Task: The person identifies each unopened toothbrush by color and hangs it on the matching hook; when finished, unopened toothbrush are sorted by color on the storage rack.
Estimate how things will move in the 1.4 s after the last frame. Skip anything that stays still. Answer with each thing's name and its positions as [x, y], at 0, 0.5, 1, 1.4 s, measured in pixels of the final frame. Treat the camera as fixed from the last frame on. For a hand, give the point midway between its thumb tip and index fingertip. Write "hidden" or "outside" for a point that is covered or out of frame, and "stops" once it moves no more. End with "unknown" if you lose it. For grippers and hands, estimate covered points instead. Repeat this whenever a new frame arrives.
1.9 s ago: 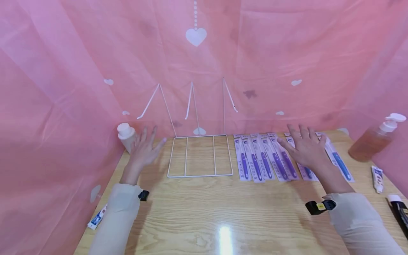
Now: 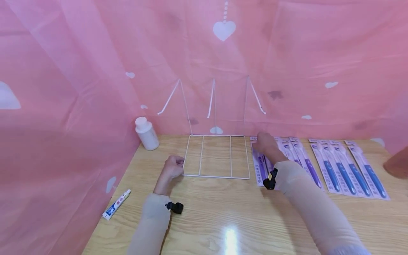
purple toothbrush in package: [259, 163] [261, 161] [263, 161] [252, 157]
right hand: [263, 145] [265, 141] [265, 138] [257, 139]

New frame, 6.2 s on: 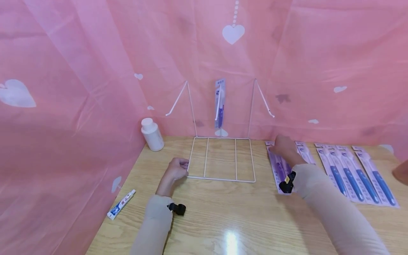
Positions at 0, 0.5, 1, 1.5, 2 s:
purple toothbrush in package: [278, 168] [277, 168] [276, 172] [260, 159] [243, 151]
right hand: [280, 149] [279, 150] [279, 152] [266, 149] [251, 143]

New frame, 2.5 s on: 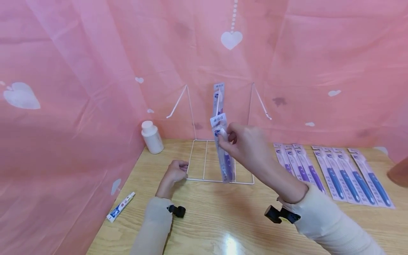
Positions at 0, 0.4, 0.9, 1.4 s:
purple toothbrush in package: [224, 149] [219, 145] [219, 138] [217, 125]
right hand: [231, 139] [225, 135] [226, 128] [226, 116]

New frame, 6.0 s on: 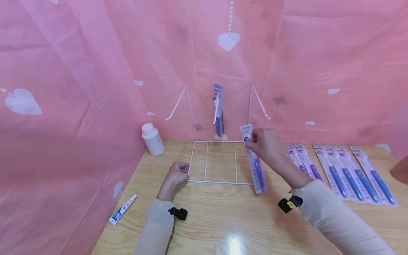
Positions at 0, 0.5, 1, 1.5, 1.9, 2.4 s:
purple toothbrush in package: [254, 159] [243, 153] [227, 152] [222, 153] [219, 144] [214, 128]
right hand: [258, 141] [249, 138] [230, 136] [225, 136] [224, 129] [224, 118]

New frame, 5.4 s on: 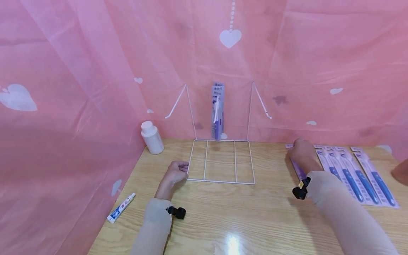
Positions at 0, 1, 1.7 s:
purple toothbrush in package: [298, 169] [298, 170] [278, 152]
right hand: [300, 153] [300, 152] [282, 133]

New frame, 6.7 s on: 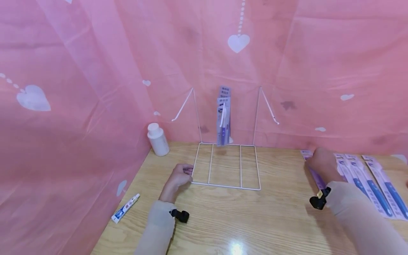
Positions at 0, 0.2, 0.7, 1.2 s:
purple toothbrush in package: [316, 177] [316, 177] [297, 168] [278, 158]
right hand: [320, 162] [318, 162] [299, 148] [283, 141]

